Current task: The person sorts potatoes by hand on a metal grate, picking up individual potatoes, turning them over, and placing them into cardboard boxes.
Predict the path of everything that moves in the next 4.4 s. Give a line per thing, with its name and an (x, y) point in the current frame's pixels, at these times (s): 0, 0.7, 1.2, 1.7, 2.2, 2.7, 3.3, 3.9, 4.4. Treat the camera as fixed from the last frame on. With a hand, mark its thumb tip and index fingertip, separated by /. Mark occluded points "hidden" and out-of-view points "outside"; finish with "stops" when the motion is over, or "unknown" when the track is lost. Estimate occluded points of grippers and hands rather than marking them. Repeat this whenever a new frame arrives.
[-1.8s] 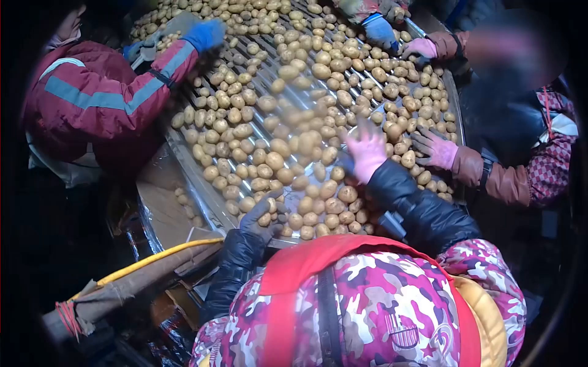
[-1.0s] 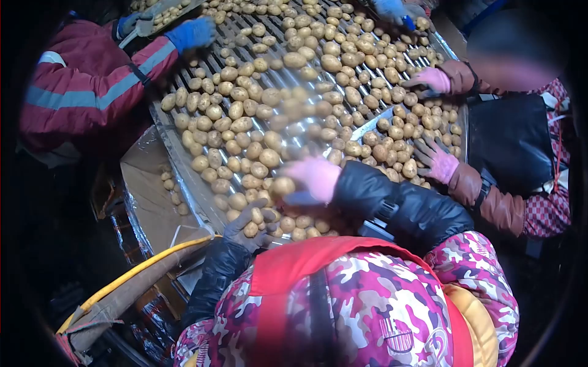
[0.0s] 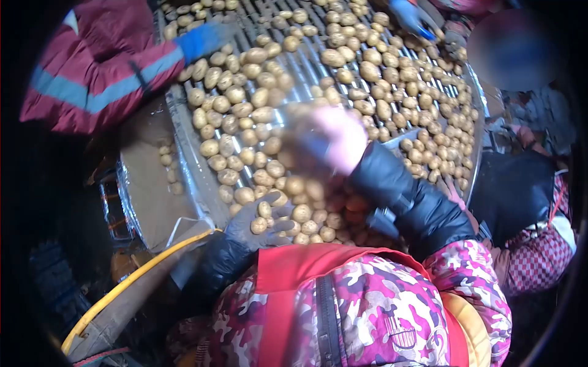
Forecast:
oval yellow potato: hidden hidden hidden (352, 180) (303, 232) (314, 223) (262, 236) (189, 279) (168, 281)
left hand: (255, 198)/(279, 198) (268, 207)/(282, 204) (261, 205)/(285, 204) (257, 201)/(285, 200) (253, 207)/(264, 202) (212, 263)/(202, 256) (276, 243)/(262, 218) (178, 274)/(183, 268) (160, 279)/(157, 281)
right hand: (302, 141)/(303, 125) (335, 165)/(331, 145) (338, 133)/(321, 121) (344, 181)/(343, 166) (294, 244)/(294, 225) (316, 192)/(290, 217) (294, 226)/(279, 224) (325, 208)/(319, 187) (328, 205)/(320, 186)

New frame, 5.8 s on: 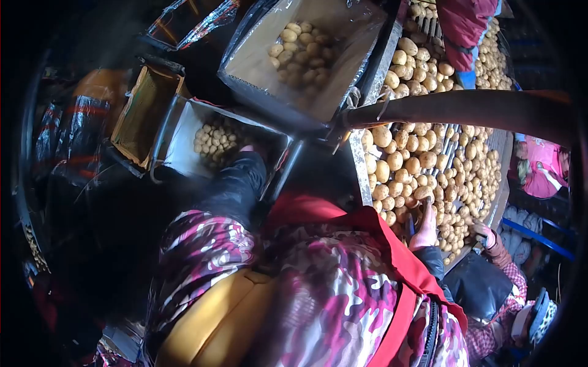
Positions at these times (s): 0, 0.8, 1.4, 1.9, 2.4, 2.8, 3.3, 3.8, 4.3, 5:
left hand: (262, 171)/(257, 167) (245, 146)/(240, 135) (360, 221)/(366, 198) (383, 182)/(405, 160) (380, 178)/(402, 150) (386, 172)/(407, 142) (443, 182)/(462, 161) (447, 202)/(463, 189) (397, 203)/(414, 186) (401, 180)/(419, 169)
right hand: (412, 218)/(429, 199) (410, 217)/(426, 199) (403, 227)/(415, 207) (409, 225)/(422, 209) (439, 211)/(455, 204) (404, 244)/(421, 232) (403, 239)/(418, 230) (406, 238)/(421, 228) (410, 238)/(422, 226) (412, 236)/(425, 226)

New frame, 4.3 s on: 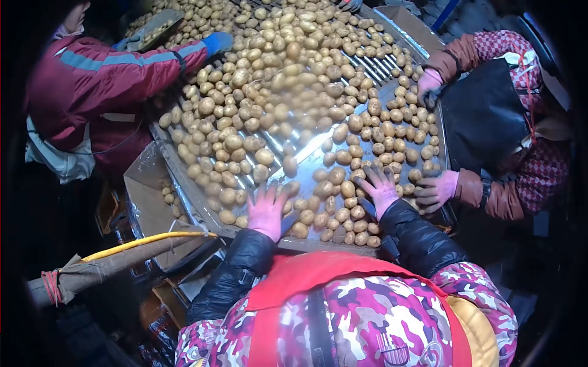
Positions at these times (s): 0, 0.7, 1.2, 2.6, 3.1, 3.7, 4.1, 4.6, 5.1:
left hand: (294, 214)/(287, 188) (269, 205)/(264, 184) (251, 197)/(241, 175) (246, 195)/(240, 181) (248, 198)/(240, 183) (248, 200)/(240, 181) (253, 196)/(241, 171) (247, 186)/(277, 190) (258, 202)/(270, 191)
right hand: (362, 198)/(357, 178) (361, 195)/(359, 174) (278, 98)/(272, 77) (488, 249)/(495, 245) (315, 81)/(317, 76) (332, 57)/(331, 60) (291, 119)/(294, 100) (251, 186)/(240, 163) (261, 109)/(253, 98)

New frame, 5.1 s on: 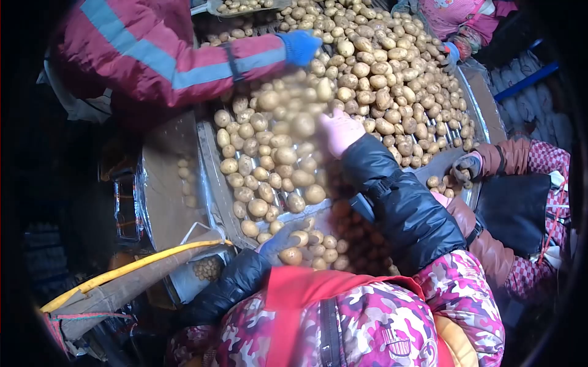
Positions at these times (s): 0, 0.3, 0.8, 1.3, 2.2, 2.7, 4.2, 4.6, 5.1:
handful of brownish potatoes: (293, 250) (299, 245) (307, 269) (230, 274) (160, 288) hidden hidden hidden hidden
left hand: (300, 237)/(309, 224) (312, 244)/(315, 223) (323, 264)/(336, 243) (206, 261)/(231, 250) (146, 286)/(151, 285) (157, 261)/(159, 257) (330, 152)/(329, 124) (331, 184)/(327, 169) (292, 135)/(278, 117)
right hand: (327, 133)/(323, 117) (345, 175)/(346, 171) (315, 260)/(306, 235) (334, 215)/(331, 198) (338, 222)/(339, 203) (325, 253)/(320, 234) (398, 135)/(407, 120) (365, 200)/(377, 175) (356, 207)/(368, 185)

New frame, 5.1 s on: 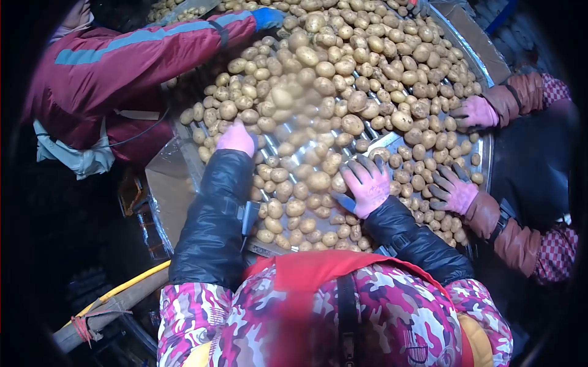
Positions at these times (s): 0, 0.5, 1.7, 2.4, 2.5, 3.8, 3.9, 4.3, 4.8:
large round potato: hidden hidden hidden hidden hidden (262, 125) (270, 125) (275, 149) (260, 210)
left hand: (256, 136)/(239, 123) (268, 145)/(259, 141) (182, 296)/(188, 284) (198, 263)/(193, 254) (188, 257)/(189, 250) (276, 129)/(251, 108) (285, 132)/(261, 108) (291, 162)/(265, 128) (280, 221)/(253, 180)
right hand: (337, 194)/(344, 167) (338, 191)/(345, 164) (344, 181)/(347, 157) (343, 189)/(348, 162) (342, 194)/(345, 166) (366, 173)/(373, 150) stops

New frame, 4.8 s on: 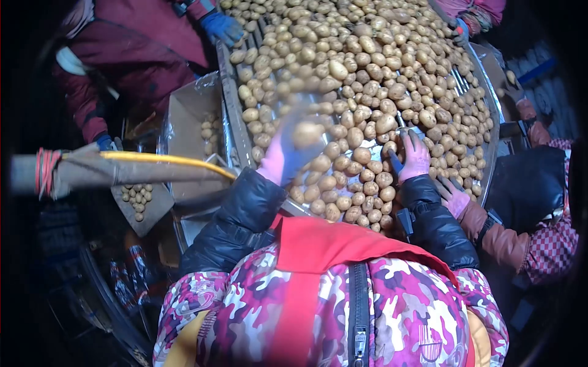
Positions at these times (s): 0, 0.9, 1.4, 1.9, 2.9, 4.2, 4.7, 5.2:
large round potato: (307, 135) (251, 213) (223, 236) (190, 188) hidden hidden hidden hidden
left hand: (325, 149)/(309, 108) (241, 206)/(252, 192) (202, 229)/(219, 217) (198, 202)/(198, 195) (297, 163)/(297, 142) (297, 161)/(297, 140) (295, 145)/(308, 145) (294, 162)/(299, 168)
right hand: (390, 152)/(403, 132) (391, 149)/(402, 129) (393, 149)/(404, 129) (392, 153)/(405, 132) (396, 81)/(406, 65) (390, 113)/(400, 112) (323, 91)/(323, 78) (328, 90)/(335, 89)

